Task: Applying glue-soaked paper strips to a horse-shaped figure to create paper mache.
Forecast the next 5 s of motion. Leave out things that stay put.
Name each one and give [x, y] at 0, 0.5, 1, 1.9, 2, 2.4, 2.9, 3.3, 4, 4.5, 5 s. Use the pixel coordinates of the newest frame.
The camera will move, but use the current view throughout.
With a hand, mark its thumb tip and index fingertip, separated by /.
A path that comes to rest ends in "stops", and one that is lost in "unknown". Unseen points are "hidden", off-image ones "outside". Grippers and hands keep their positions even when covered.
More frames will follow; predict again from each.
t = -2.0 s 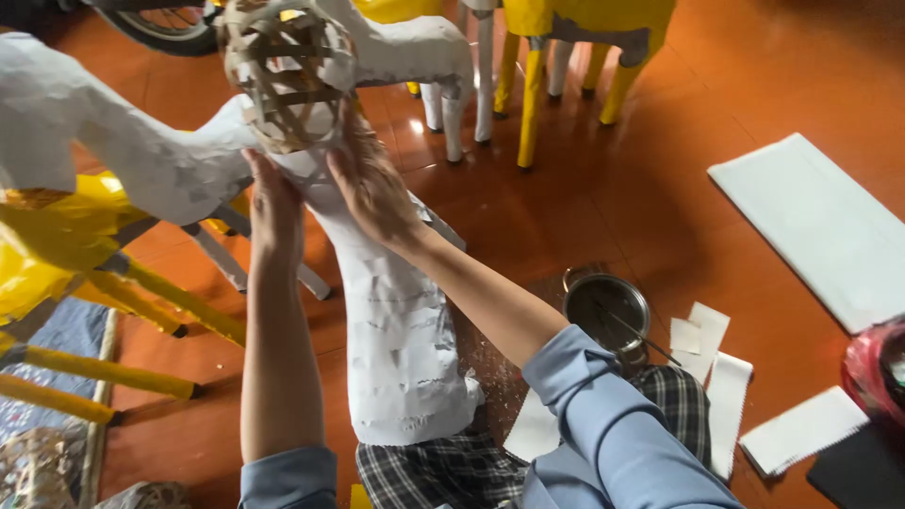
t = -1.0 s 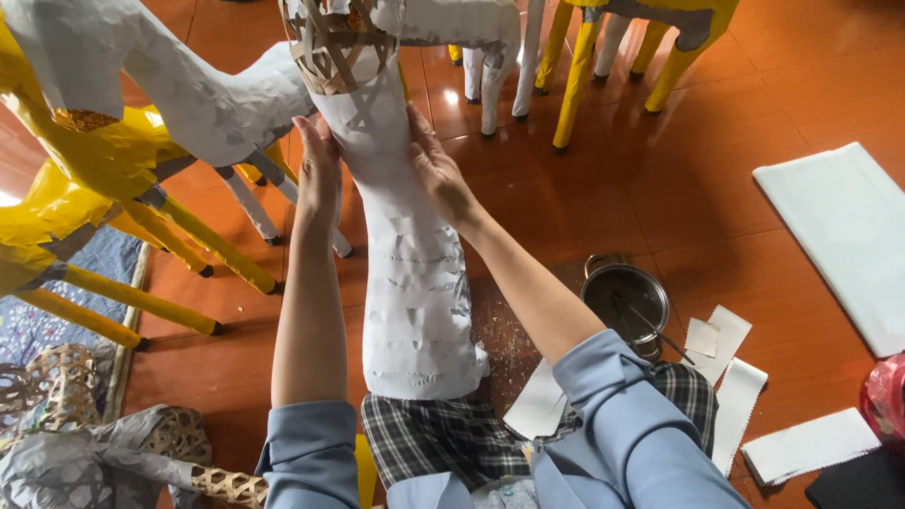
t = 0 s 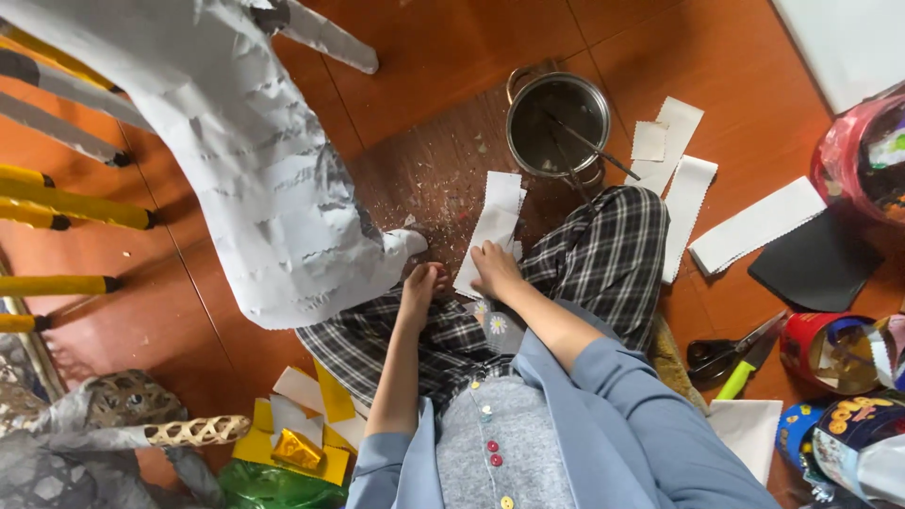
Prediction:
white paper strip: [486, 249] [480, 225] [471, 243] [441, 240] [438, 239] [428, 237] [436, 228] [441, 228] [439, 236] [445, 238] [451, 240]
thin dark glue applicator stick: [566, 163] [566, 163] [594, 159] [517, 171] [500, 193] [446, 223] [472, 285] [486, 290] [449, 222] [488, 212] [487, 221]
left hand: [432, 266]/[441, 264] [466, 251]/[474, 243] [465, 254]/[466, 236] [457, 245]/[463, 231] [457, 244]/[465, 231] [457, 245]/[466, 235] [460, 236]/[473, 232] [456, 238]/[471, 235] [455, 245]/[471, 238] stops
right hand: [470, 278]/[473, 254] [482, 257]/[478, 247] [605, 184]/[603, 154] [535, 201]/[515, 206] [532, 210]/[513, 212] [499, 247]/[483, 228] [527, 311]/[517, 295] [540, 321]/[527, 301] [487, 249]/[476, 230] [525, 245]/[510, 226] [505, 236]/[511, 240]

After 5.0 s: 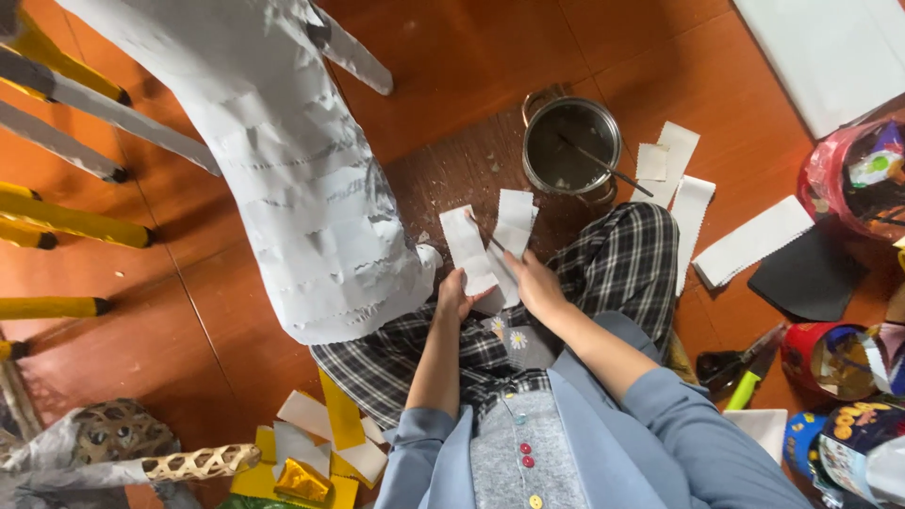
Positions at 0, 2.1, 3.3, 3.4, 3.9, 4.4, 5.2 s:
white paper strip: [468, 250] [461, 260] outside outside outside outside outside
thin dark glue applicator stick: [492, 240] [561, 161] stops
left hand: [461, 266]/[474, 260] [455, 300]/[445, 285] outside outside outside outside outside
right hand: [509, 255]/[512, 260] [474, 285]/[477, 280] outside outside outside outside outside

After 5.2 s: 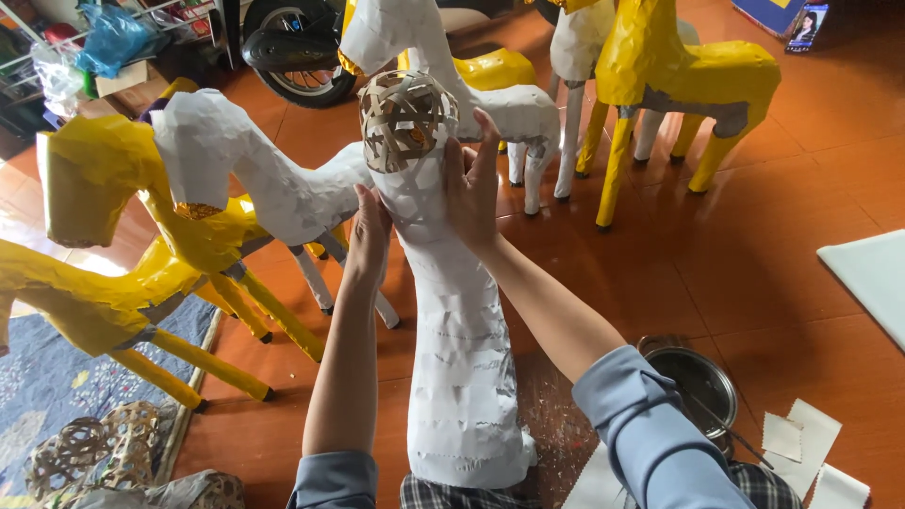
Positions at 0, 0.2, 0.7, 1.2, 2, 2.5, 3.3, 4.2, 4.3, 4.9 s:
short white paper piece: hidden hidden hidden hidden hidden hidden [574, 464] outside outside outside
left hand: [356, 188]/[403, 173] [358, 188]/[404, 173] [306, 225]/[321, 199] [544, 476]/[547, 474] [564, 470]/[545, 446] [553, 460]/[545, 455] [566, 451]/[546, 429] [568, 449]/[558, 429] [569, 447]/[561, 429] [570, 442]/[573, 443]
right hand: [451, 143]/[477, 111] [448, 136]/[479, 106] [560, 269]/[547, 260] [560, 484]/[565, 469] [649, 436]/[641, 433] [594, 499]/[589, 497] [590, 444]/[586, 441] outside outside/[848, 492] [773, 469]/[775, 457]

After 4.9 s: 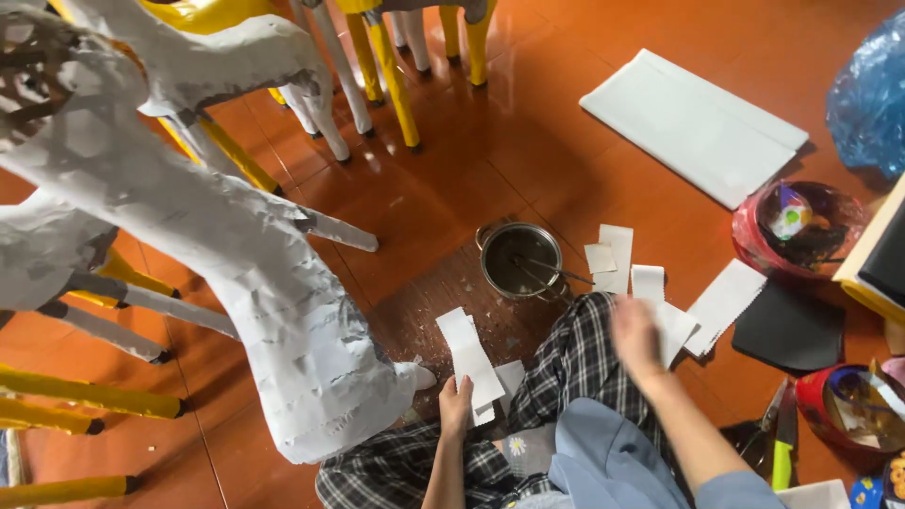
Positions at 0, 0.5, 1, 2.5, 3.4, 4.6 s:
thin dark glue applicator stick: [537, 280] [537, 280] hidden [500, 289] [485, 383] [452, 324]
long white paper strip: [468, 356] [482, 364] [482, 365] [451, 351] [449, 348] [448, 356]
white paper strip: hidden [489, 348] [457, 245] [473, 350] stops
left hand: [468, 373]/[472, 371] [464, 365]/[474, 384] [480, 380]/[473, 376] [458, 381]/[459, 377] [469, 390]/[470, 376] [458, 390]/[465, 381]
right hand: [615, 315]/[613, 304] [490, 366]/[493, 370] [485, 261]/[473, 251] [517, 315]/[503, 319] [529, 397]/[514, 385] [485, 347]/[468, 334]

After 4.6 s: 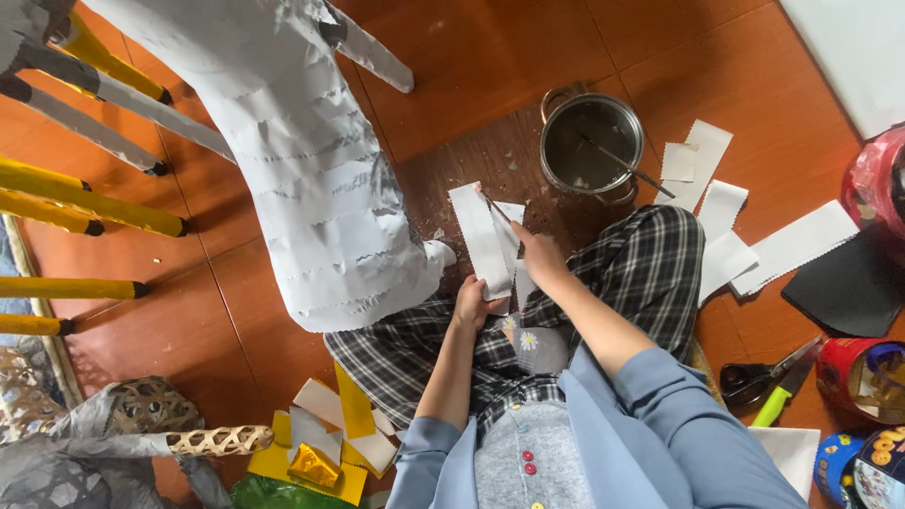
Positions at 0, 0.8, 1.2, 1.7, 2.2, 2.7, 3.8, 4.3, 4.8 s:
thin dark glue applicator stick: [498, 211] [506, 197] [589, 201] [611, 191] stops
long white paper strip: [481, 240] [482, 235] [489, 243] [520, 269] [342, 183] outside outside outside outside
left hand: [484, 276]/[492, 268] [485, 296]/[493, 282] [501, 283]/[498, 276] [502, 253]/[505, 241] [235, 250]/[232, 227] outside outside/[109, 9] outside outside
right hand: [526, 241]/[510, 223] [526, 222]/[520, 209] [598, 212]/[574, 214] [521, 250]/[517, 216] [452, 117]/[444, 115] outside outside outside outside

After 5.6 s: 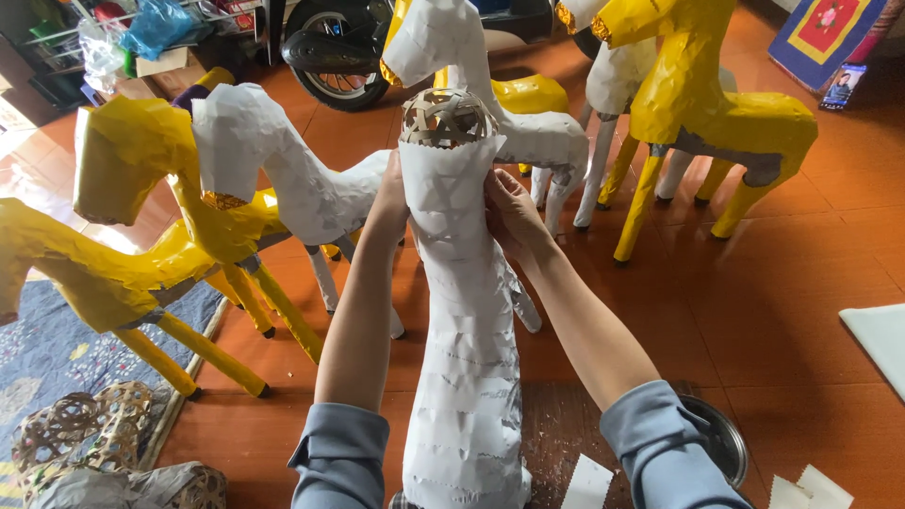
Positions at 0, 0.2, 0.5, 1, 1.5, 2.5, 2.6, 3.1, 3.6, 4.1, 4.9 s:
white paper mache horse with woven bamboo head: [464, 300] [464, 300] [464, 300] [464, 300] [464, 300] [462, 300] [455, 318] [443, 330] [434, 323] [432, 318] [401, 318]
left hand: [412, 149]/[422, 142] [420, 158]/[429, 148] [395, 168]/[405, 167] [382, 162]/[438, 168] [359, 443]/[373, 453] [436, 438]/[437, 435] [420, 435]/[422, 430] [400, 433]/[394, 423] [425, 425]/[424, 414] [459, 377]/[469, 353] outside/[605, 483]
right hand: [490, 170]/[482, 177] [494, 176]/[485, 179] [511, 157]/[507, 155] [506, 134]/[519, 125] [531, 285]/[526, 251] [532, 322]/[538, 298] [524, 344]/[532, 322] [504, 375]/[519, 352] [500, 368]/[513, 339] [496, 374]/[512, 341] outside

